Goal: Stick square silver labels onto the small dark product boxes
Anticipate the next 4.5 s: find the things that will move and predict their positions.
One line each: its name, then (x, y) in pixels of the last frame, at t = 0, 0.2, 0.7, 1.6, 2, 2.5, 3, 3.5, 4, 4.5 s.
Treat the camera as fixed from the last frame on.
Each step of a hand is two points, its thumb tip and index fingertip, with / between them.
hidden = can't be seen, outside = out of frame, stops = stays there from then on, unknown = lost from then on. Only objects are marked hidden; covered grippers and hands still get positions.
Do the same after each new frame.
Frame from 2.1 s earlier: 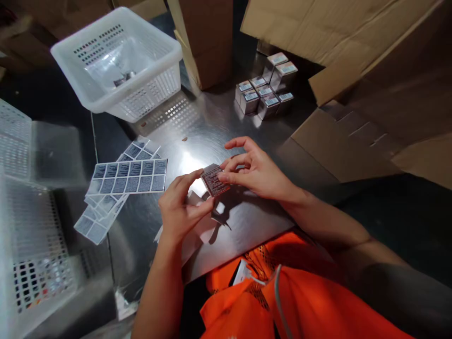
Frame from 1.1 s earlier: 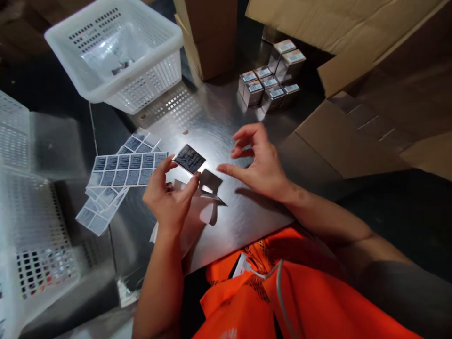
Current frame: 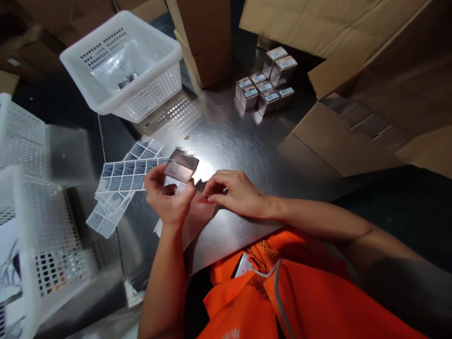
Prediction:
small dark product box: (182, 166) (179, 167) (176, 166) (192, 172) (214, 181) (214, 181) (215, 180) (209, 195) (445, 62) (378, 93)
white label backing sheet: (196, 215) (196, 215) (196, 215) (196, 215) (196, 215) (196, 215) (196, 215) (196, 215) (196, 215) (202, 225)
square silver label: (206, 199) (206, 203) (207, 197) (223, 171) (218, 180) (218, 181) (217, 181) (209, 198) hidden hidden
left hand: (188, 180)/(163, 168) (186, 181)/(162, 168) (185, 180)/(157, 170) (199, 180)/(182, 166) (209, 194)/(203, 169) (208, 195)/(203, 169) (208, 196)/(203, 170) (212, 201)/(200, 177) (205, 187)/(201, 176) (189, 173)/(182, 163)
right hand: (208, 198)/(207, 197) (204, 203)/(201, 194) (208, 195)/(205, 194) (228, 166)/(234, 156) (222, 177)/(227, 146) (222, 176)/(226, 147) (220, 175)/(226, 148) (218, 199)/(210, 163) (390, 97)/(415, 60) (315, 113)/(343, 65)

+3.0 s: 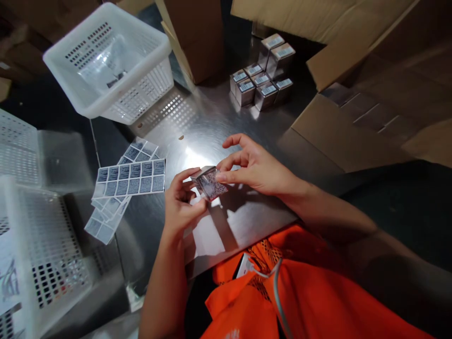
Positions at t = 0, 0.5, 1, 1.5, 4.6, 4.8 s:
small dark product box: (210, 184) (204, 200) outside (386, 82) hidden hidden
square silver label: (212, 185) (205, 203) hidden hidden hidden hidden
left hand: (205, 199)/(198, 173) (208, 204)/(195, 180) (201, 191)/(196, 179) (183, 177)/(175, 167) unknown
right hand: (213, 179)/(221, 149) (213, 206)/(204, 165) (399, 85)/(428, 40) (314, 108)/(345, 52) (142, 176)/(146, 163) (150, 166)/(156, 159)

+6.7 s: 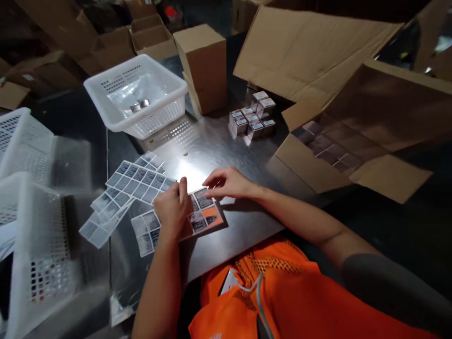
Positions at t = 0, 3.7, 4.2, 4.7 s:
sheet of square silver labels: (178, 220) (318, 26) (264, 116) (201, 219)
left hand: (181, 179)/(183, 196) (321, 66)/(311, 59) unknown

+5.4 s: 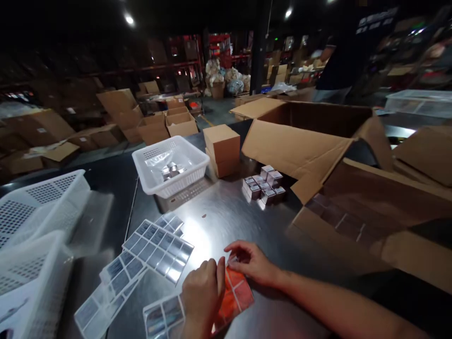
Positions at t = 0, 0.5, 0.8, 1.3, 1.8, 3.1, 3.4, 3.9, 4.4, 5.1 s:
small dark product box: hidden hidden hidden hidden hidden (228, 247) (228, 252) (239, 261) (235, 261) (243, 266)
sheet of square silver labels: (200, 309) (195, 311) (202, 298) (199, 304) (193, 312) (214, 308) stops
square silver label: hidden hidden hidden hidden hidden hidden hidden hidden (244, 256) (244, 267)
left hand: (218, 258)/(213, 274) (204, 252)/(201, 269) (210, 243)/(202, 253) (209, 248)/(205, 267) (205, 246)/(200, 261) (238, 263)/(216, 239) (231, 265)/(217, 242) (239, 274)/(225, 242) (238, 270)/(228, 248) (244, 276)/(236, 253)
right hand: (226, 268)/(223, 253) (227, 268)/(224, 257) (229, 257)/(224, 244) (228, 266)/(218, 247) (227, 268)/(226, 268) (228, 262)/(241, 241) (245, 265)/(251, 231) (249, 281)/(257, 231) (249, 254)/(245, 237) (247, 263)/(245, 230)

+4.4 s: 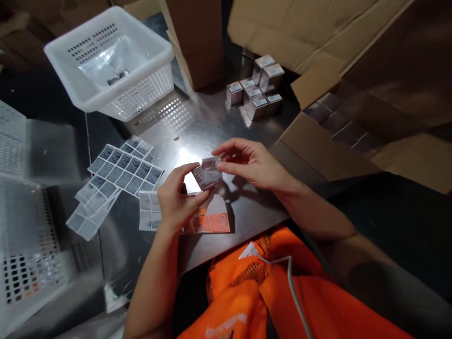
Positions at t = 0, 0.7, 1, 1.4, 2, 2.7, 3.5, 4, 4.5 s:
small dark product box: (206, 176) (213, 180) (213, 180) (218, 182) (183, 159) (158, 157) (162, 164) (186, 168) (204, 181)
square silver label: (211, 169) (213, 181) (213, 181) (218, 183) (177, 163) hidden hidden hidden hidden
square silver label: hidden hidden hidden hidden hidden (192, 197) (180, 188) (217, 156) (206, 181)
left hand: (210, 184)/(198, 165) (216, 188)/(206, 169) (215, 188)/(206, 169) (215, 189)/(208, 172) (191, 174)/(172, 154) (166, 164)/(142, 152) (169, 165)/(149, 162) (188, 177)/(170, 159) (200, 190)/(195, 168)
right hand: (216, 168)/(214, 151) (216, 177)/(219, 144) (215, 176)/(219, 144) (217, 185)/(222, 149) (194, 187)/(178, 125) (191, 205)/(181, 180) (191, 206)/(190, 206) (220, 153)/(227, 138) (209, 176)/(220, 145)

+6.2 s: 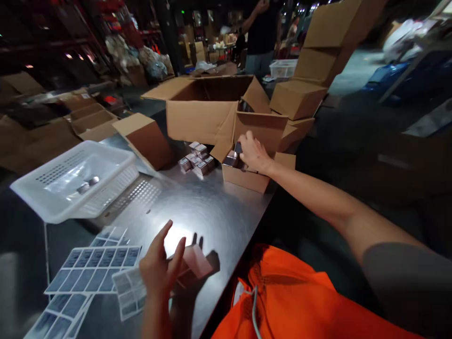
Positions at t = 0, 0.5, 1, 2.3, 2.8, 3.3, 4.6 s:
small dark product box: (185, 164) (185, 164) (185, 164) hidden hidden hidden (188, 233)
sheet of square silver labels: (162, 281) (162, 281) (162, 281) (154, 269) (176, 270) stops
left hand: (180, 237)/(170, 224) (173, 234)/(167, 223) (174, 234)/(169, 224) (154, 233)/(155, 248) (160, 222)/(161, 221) (180, 229)/(166, 219) (181, 236)/(171, 224)
right hand: (245, 152)/(238, 142) (236, 150)/(234, 144) (241, 153)/(239, 155) (166, 196)/(163, 191) unknown

